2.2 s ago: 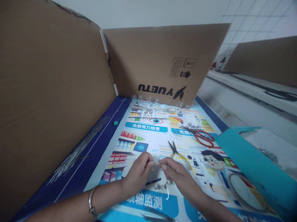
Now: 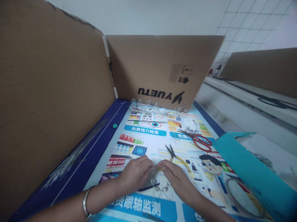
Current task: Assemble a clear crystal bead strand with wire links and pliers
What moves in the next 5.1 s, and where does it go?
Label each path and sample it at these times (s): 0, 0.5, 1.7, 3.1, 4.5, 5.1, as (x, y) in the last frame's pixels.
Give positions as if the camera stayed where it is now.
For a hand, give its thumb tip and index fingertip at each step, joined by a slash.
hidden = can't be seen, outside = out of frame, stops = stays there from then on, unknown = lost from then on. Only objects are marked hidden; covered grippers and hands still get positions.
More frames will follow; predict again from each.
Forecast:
clear crystal bead strand: (157, 184) (155, 189) (156, 186) (157, 190) stops
left hand: (151, 167)/(154, 170) (151, 170)/(152, 174) (151, 170)/(150, 174) (154, 173)/(156, 179) (152, 170)/(153, 174) (151, 174)/(151, 180)
right hand: (162, 165)/(156, 168) (159, 170)/(153, 173) (162, 167)/(159, 167) (160, 164)/(163, 175) (160, 170)/(152, 169) (159, 178)/(152, 166)

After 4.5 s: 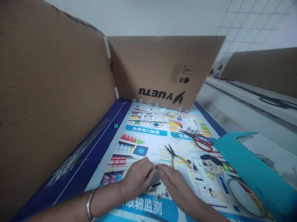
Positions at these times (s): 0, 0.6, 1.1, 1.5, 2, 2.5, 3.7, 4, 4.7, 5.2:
clear crystal bead strand: (156, 189) (156, 188) (156, 189) (156, 188) (157, 184) (155, 184) (147, 171) (146, 169) (146, 169) (150, 173)
yellow-handled pliers: (176, 158) (176, 158) (176, 158) (176, 158) (176, 158) (176, 158) (175, 158) (173, 158) (169, 167) (167, 170)
left hand: (153, 170)/(154, 173) (152, 173)/(153, 179) (154, 174)/(153, 179) (154, 173)/(152, 178) (154, 167)/(156, 169) (155, 163)/(152, 166) (146, 150)/(144, 157) (144, 148)/(143, 156) (145, 153)/(146, 159) (150, 164)/(150, 166)
right hand: (161, 170)/(153, 168) (160, 178)/(153, 165) (160, 178)/(154, 165) (161, 177)/(155, 165) (164, 168)/(160, 171) (161, 170)/(157, 174) (173, 171)/(174, 157) (178, 170)/(171, 155) (168, 171)/(164, 162) (170, 170)/(164, 163)

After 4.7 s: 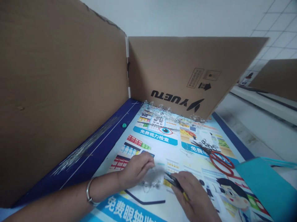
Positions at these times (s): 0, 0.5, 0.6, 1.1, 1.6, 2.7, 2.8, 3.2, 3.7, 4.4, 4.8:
clear crystal bead strand: (151, 181) (155, 187) (155, 188) (155, 189) (154, 190) (158, 188) stops
yellow-handled pliers: (178, 185) (177, 189) (177, 190) (176, 194) (177, 192) (179, 188) (179, 188) (177, 187) (177, 185) (181, 178) (183, 177)
left hand: (152, 162)/(152, 169) (156, 177)/(155, 179) (157, 179)/(155, 181) (158, 182)/(156, 183) (160, 175)/(160, 176) (162, 176)/(159, 179) (161, 175)/(159, 179) (160, 176)/(159, 179) (163, 178)/(158, 180) (163, 172)/(160, 175) (161, 171)/(164, 174)
right hand: (176, 188)/(172, 177) (180, 190)/(172, 179) (178, 191)/(171, 180) (177, 193)/(170, 183) (171, 193)/(167, 190) (177, 190)/(172, 184) (179, 188)/(174, 180) (183, 187)/(175, 177) (188, 189)/(177, 175) (178, 180)/(178, 173) (177, 179)/(173, 173)

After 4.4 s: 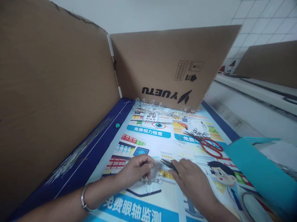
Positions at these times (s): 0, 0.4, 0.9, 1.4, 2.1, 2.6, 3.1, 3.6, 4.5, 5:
clear crystal bead strand: (153, 178) (152, 179) (147, 183) (150, 183) (146, 188) (150, 181) (151, 181) (151, 190) (148, 187) (147, 189)
left hand: (155, 165)/(154, 168) (154, 164)/(157, 166) (152, 166)/(155, 164) (152, 164)/(153, 161) (152, 165)/(150, 168) (152, 161)/(151, 162) (151, 165)/(151, 166) (153, 169)/(151, 173) (147, 164)/(147, 167) (148, 165)/(144, 171)
right hand: (172, 170)/(172, 163) (170, 169)/(167, 164) (151, 173)/(148, 172) (157, 166)/(158, 171) (155, 175)/(156, 178) (159, 169)/(160, 172) (159, 167)/(159, 169) (159, 168)/(160, 180) (163, 168)/(160, 177) (164, 171)/(166, 180)

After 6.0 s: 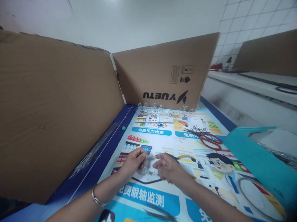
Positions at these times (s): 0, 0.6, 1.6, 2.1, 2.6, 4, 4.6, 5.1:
left hand: (148, 153)/(146, 157) (147, 155)/(147, 159) (145, 157)/(148, 157) (140, 153)/(142, 156) (147, 164)/(147, 161) (149, 165)/(147, 163) (140, 160)/(146, 160) (140, 162)/(144, 166)
right hand: (158, 170)/(155, 159) (164, 171)/(158, 161) (156, 167)/(153, 161) (160, 166)/(157, 164) (160, 164)/(153, 163) (159, 154)/(155, 154) (158, 164)/(155, 168) (157, 159)/(152, 163)

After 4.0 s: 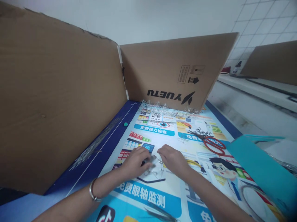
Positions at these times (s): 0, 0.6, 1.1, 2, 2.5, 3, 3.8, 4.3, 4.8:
clear crystal bead strand: (155, 166) (152, 168) (151, 168) (155, 160) (156, 158) (155, 160) (156, 159) (157, 160) (158, 162)
left hand: (152, 165)/(149, 162) (143, 159)/(148, 160) (142, 161)/(146, 165) (146, 163)/(151, 158) (147, 161)/(152, 153) (147, 161)/(152, 154) (147, 162)/(152, 156) (150, 166)/(153, 166) (152, 170)/(157, 169)
right hand: (162, 154)/(157, 153) (160, 164)/(157, 168) (159, 159)/(155, 163) (167, 167)/(162, 160) (167, 163)/(163, 158) (166, 167)/(162, 160) (168, 171)/(162, 167) (163, 180)/(160, 176) (165, 176)/(163, 179)

